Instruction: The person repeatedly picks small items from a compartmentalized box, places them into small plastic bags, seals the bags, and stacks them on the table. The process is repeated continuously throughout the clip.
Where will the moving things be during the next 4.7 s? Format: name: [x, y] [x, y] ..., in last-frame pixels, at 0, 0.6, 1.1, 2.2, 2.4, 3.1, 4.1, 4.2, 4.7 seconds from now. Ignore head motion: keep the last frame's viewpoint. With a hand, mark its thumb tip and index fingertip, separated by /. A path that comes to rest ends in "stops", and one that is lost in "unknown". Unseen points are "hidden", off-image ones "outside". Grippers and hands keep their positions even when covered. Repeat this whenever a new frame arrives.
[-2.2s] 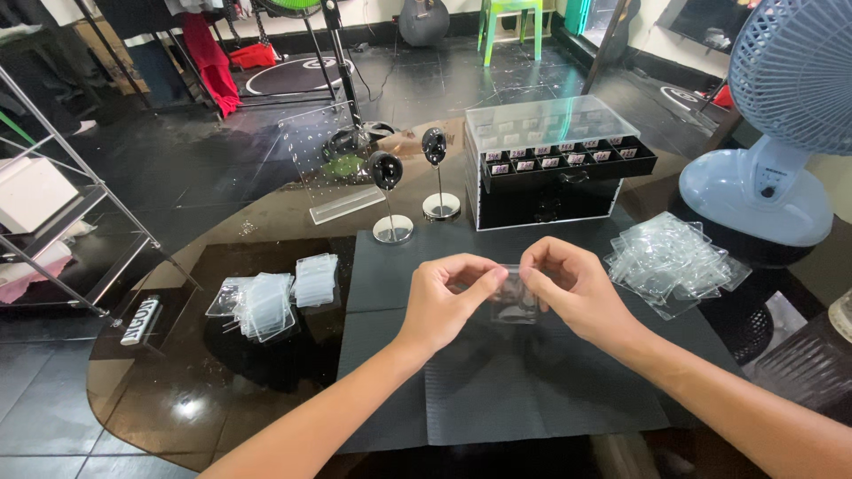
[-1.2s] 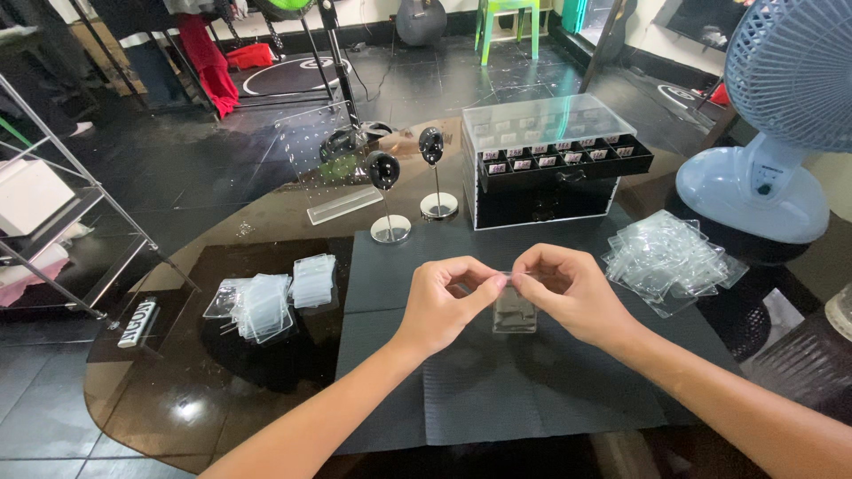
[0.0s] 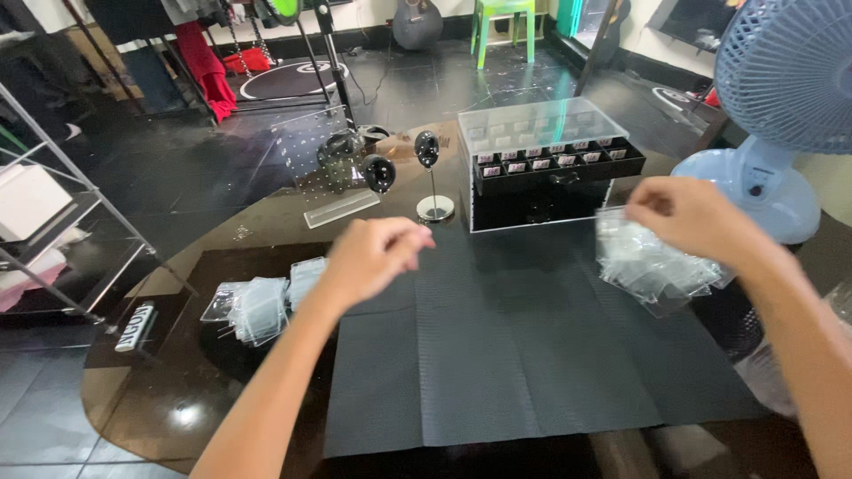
small clear zip bag: hidden hidden [342, 235] [519, 296] [517, 300] [519, 298] [502, 295] [495, 280] [492, 288]
left hand: [424, 230]/[432, 247] [314, 269]/[311, 266] [334, 219]/[331, 214] [503, 289]/[511, 281] [503, 295]/[507, 287] [520, 296]/[504, 301] [514, 311]/[499, 279] [505, 301]/[499, 265] [509, 293]/[506, 264]
right hand: [628, 212]/[626, 220] [626, 207]/[634, 206] [562, 251]/[552, 239] [516, 284]/[512, 297] [516, 291]/[510, 300] [524, 281]/[522, 288] [509, 288]/[509, 288] stops

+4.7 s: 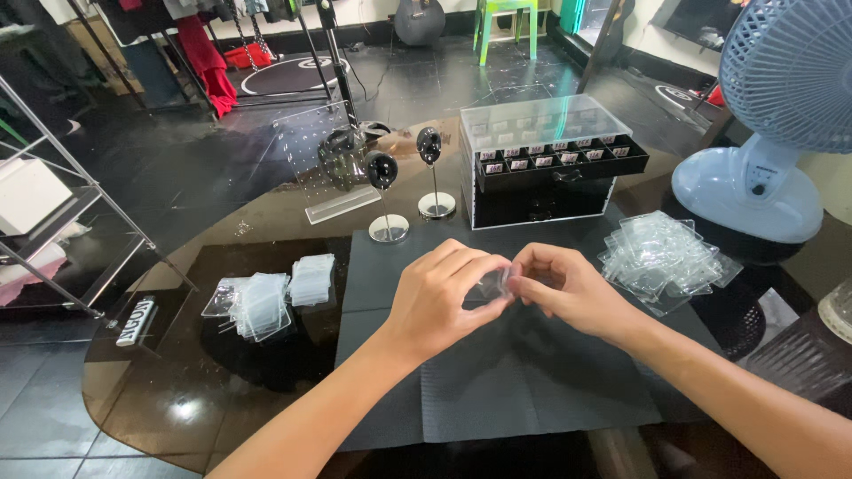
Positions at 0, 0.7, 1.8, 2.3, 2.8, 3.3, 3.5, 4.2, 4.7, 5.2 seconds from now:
small clear zip bag: [490, 287] [482, 283] [473, 279] [479, 279] [489, 281] [507, 288] [509, 293] [500, 295] stops
left hand: [507, 293]/[503, 264] [491, 288]/[494, 265] [485, 284]/[485, 264] [494, 295]/[485, 262] [505, 288]/[480, 263] [494, 274]/[490, 275] stops
right hand: [508, 283]/[512, 287] [592, 186]/[590, 172] [570, 158]/[576, 165] [511, 262]/[500, 257] [502, 278]/[495, 262] [506, 273]/[499, 269] [506, 278]/[501, 277] stops

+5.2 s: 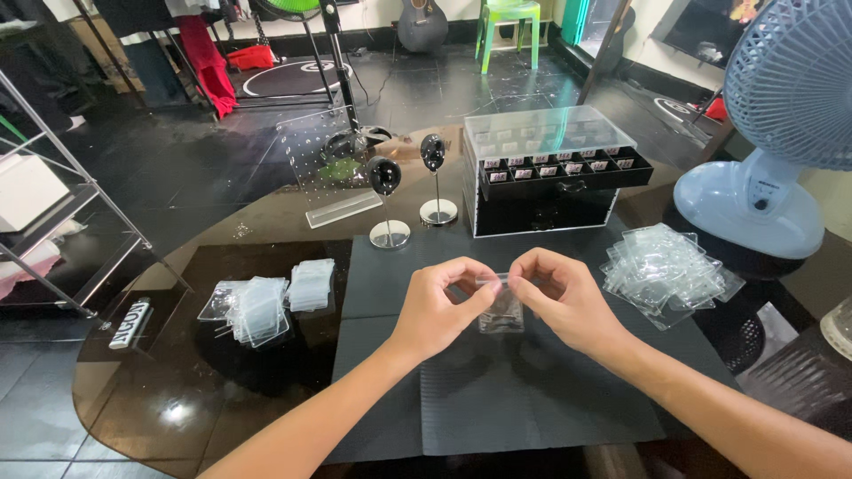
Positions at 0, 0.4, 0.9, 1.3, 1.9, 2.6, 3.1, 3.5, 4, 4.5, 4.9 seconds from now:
small clear zip bag: [501, 305] [494, 301] [501, 303] [501, 299] [502, 300] [502, 306] [503, 309] [505, 306] [537, 265] [648, 250] hidden
left hand: [499, 286]/[498, 285] [493, 285]/[494, 280] [491, 281]/[493, 280] [492, 281]/[492, 275] [491, 283]/[492, 276] [490, 285]/[494, 279] [492, 290]/[497, 283] [493, 287]/[496, 282] [459, 266]/[466, 268] [307, 264]/[327, 259] [305, 267]/[323, 263]
right hand: [510, 282]/[511, 286] [516, 280]/[511, 284] [508, 281]/[505, 285] [509, 279]/[504, 281] [512, 275]/[509, 280] [509, 283]/[505, 283] [506, 284]/[502, 286] [505, 284]/[503, 288] [548, 262]/[541, 265] [642, 245]/[647, 238] [618, 242]/[625, 236]

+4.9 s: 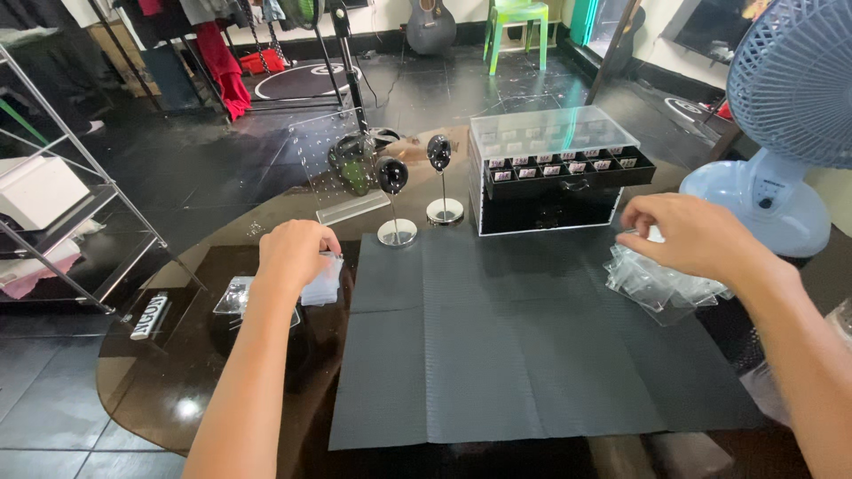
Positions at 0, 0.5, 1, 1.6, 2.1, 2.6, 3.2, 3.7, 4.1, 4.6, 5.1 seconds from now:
small clear zip bag: hidden [329, 270] [322, 268] [324, 273] [383, 264] [501, 285] [497, 293] [502, 316] [508, 312] [513, 299] [514, 287]
left hand: [318, 262]/[335, 258] [318, 256]/[337, 263] [304, 255]/[322, 264] [326, 267]/[321, 271] [381, 238]/[380, 248] [491, 273]/[483, 259] [504, 278]/[503, 263] [504, 284]/[499, 287] [510, 285]/[503, 291] [528, 308]/[523, 282] [520, 290]/[517, 283]
right hand: [622, 238]/[629, 232] [580, 264]/[581, 267] [576, 267]/[579, 274] [576, 270]/[578, 274] [572, 248]/[570, 252] [523, 276]/[518, 273] [519, 279]/[514, 288] [515, 301]/[509, 311] [518, 299]/[512, 304] [517, 300]/[517, 311] [513, 286]/[511, 303]

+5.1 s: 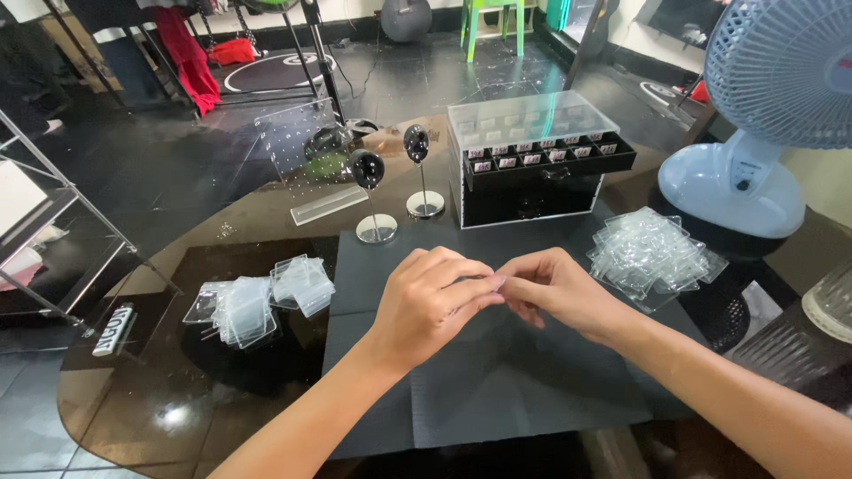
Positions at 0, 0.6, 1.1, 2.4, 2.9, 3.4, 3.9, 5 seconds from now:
small clear zip bag: [494, 287] [465, 287] [463, 292] [474, 294] [471, 290] [481, 294] stops
left hand: [499, 291]/[496, 283] [478, 277]/[469, 276] [476, 281]/[471, 280] [498, 297]/[486, 285] [487, 283]/[471, 254] [486, 285]/[476, 264] [483, 280]/[481, 277] [476, 275]/[477, 272]
right hand: [493, 285]/[491, 303] [570, 147]/[574, 147] [556, 160]/[559, 156] [503, 287]/[489, 291] [493, 297]/[483, 279] [497, 284]/[479, 276] [488, 279]/[483, 274] [493, 276]/[489, 277]

